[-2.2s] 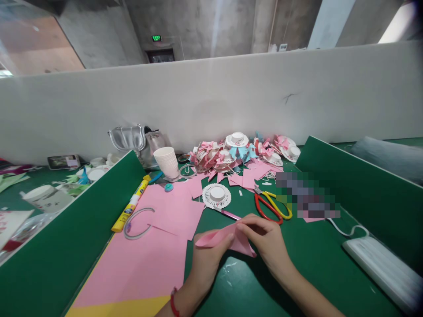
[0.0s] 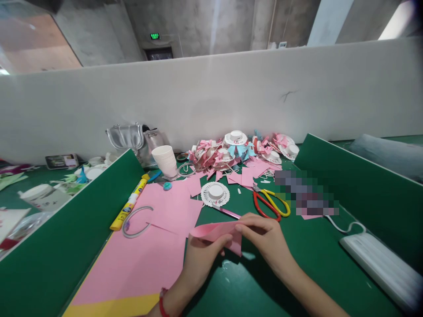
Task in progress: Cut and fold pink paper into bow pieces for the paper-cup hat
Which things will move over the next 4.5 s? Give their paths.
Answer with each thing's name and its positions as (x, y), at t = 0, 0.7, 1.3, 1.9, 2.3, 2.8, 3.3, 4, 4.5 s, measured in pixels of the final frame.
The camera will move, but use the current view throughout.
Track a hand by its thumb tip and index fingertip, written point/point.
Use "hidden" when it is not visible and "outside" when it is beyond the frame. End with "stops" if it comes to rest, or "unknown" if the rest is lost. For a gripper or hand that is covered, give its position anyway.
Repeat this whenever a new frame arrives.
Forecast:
small pink paper square: (220, 233) (226, 231) (219, 237) (209, 252) (212, 239) (216, 232) (224, 217) (233, 209) (221, 220)
left hand: (229, 235)/(226, 247) (225, 223)/(226, 231) (210, 210)/(211, 213) (199, 208)/(197, 218) (200, 208)/(200, 207) (209, 217)/(209, 214) (219, 223)/(219, 217) (222, 225)/(216, 240) (213, 216)/(213, 222)
right hand: (236, 226)/(235, 232) (237, 224)/(241, 231) (231, 232)/(236, 240) (221, 242)/(228, 251) (226, 235)/(230, 245) (230, 231)/(233, 241) (238, 221)/(239, 228) (246, 214)/(245, 218) (232, 225)/(235, 235)

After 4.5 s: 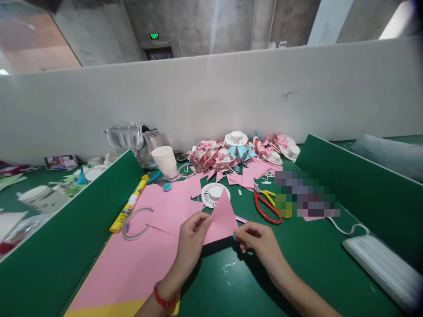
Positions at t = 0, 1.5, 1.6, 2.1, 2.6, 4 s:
small pink paper square: (222, 223) (230, 260) (231, 251) (221, 233) stops
left hand: (214, 219)/(214, 225) (229, 242)/(229, 255) (227, 234)/(224, 252) (221, 228)/(221, 220) (217, 224)/(215, 238) (212, 229)/(222, 228)
right hand: (233, 228)/(236, 238) (237, 227)/(238, 234) (236, 228)/(236, 235) (235, 227)/(237, 232) (235, 227)/(239, 235) (238, 221)/(239, 234)

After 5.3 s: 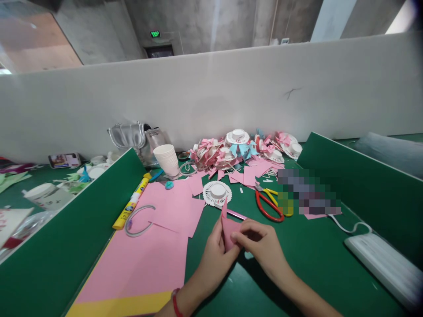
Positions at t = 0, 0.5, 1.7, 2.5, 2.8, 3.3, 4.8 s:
small pink paper square: (229, 231) (232, 234) (229, 227) (228, 219) (230, 224) (227, 219) (233, 242)
left hand: (245, 240)/(234, 211) (243, 254)/(242, 220) (220, 229)/(223, 218) (216, 224)/(219, 221) (218, 228)/(224, 228) (215, 229)/(216, 215) (238, 243)/(239, 246)
right hand: (233, 234)/(236, 242) (232, 246)/(244, 249) (238, 231)/(234, 211) (244, 221)/(239, 216) (244, 222)/(239, 223) (247, 228)/(237, 227) (243, 223)/(244, 233)

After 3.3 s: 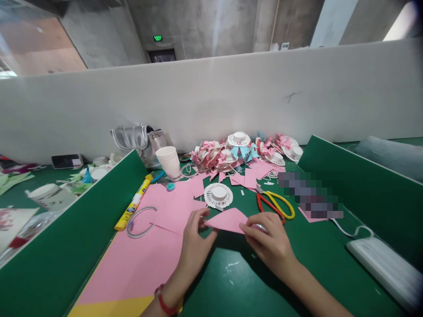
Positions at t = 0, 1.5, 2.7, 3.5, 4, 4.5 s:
small pink paper square: (229, 221) (235, 244) (235, 245) (219, 239) (219, 247) (215, 250)
left hand: (217, 230)/(218, 217) (241, 245)/(241, 248) (235, 232)/(246, 236) (212, 216)/(209, 229) (215, 216)/(213, 221) (209, 212)/(210, 222)
right hand: (249, 230)/(239, 228) (245, 225)/(246, 235) (240, 231)/(243, 243) (232, 238)/(238, 252) (229, 245)/(238, 258) (228, 252)/(236, 264)

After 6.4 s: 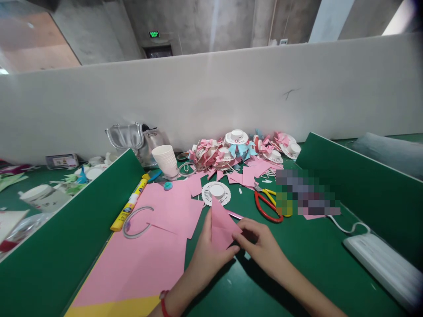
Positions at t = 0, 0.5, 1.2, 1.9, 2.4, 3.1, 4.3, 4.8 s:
small pink paper square: (223, 226) (219, 227) (226, 231) (224, 237) (229, 231) (226, 226) (225, 225) (225, 246)
left hand: (236, 246)/(212, 208) (218, 223)/(217, 208) (215, 225)/(218, 228) (199, 225)/(205, 225) (217, 233)/(221, 233) (213, 229)/(221, 229) (210, 224)/(213, 229) (217, 231)/(218, 243)
right hand: (233, 233)/(235, 244) (233, 232)/(245, 239) (237, 227)/(237, 229) (248, 230)/(241, 229) (240, 231)/(236, 228) (240, 228)/(235, 230) (246, 229)/(239, 231) (243, 221)/(239, 215)

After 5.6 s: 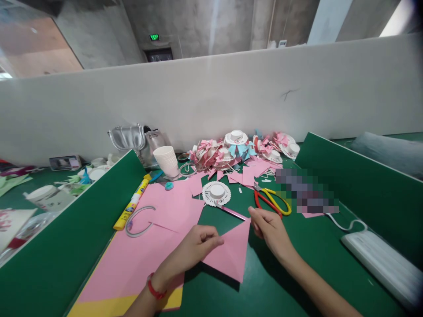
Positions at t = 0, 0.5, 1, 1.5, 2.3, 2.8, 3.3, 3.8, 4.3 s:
small pink paper square: (231, 252) (228, 223) (226, 234) (220, 216) (223, 217) (228, 224) (228, 218) (233, 212) (215, 233)
left hand: (223, 236)/(213, 249) (227, 233)/(224, 213) (226, 232)/(228, 220) (208, 214)/(199, 198) (204, 216)/(202, 215) (220, 234)/(219, 211) (214, 226)/(213, 222) (210, 217)/(209, 213) (206, 225)/(218, 221)
right hand: (248, 209)/(257, 230) (234, 227)/(245, 238) (230, 241)/(238, 243) (242, 217)/(243, 213) (242, 218)/(240, 219) (239, 226)/(236, 209) (241, 221)/(240, 214) (249, 211)/(251, 215) (235, 238)/(233, 240)

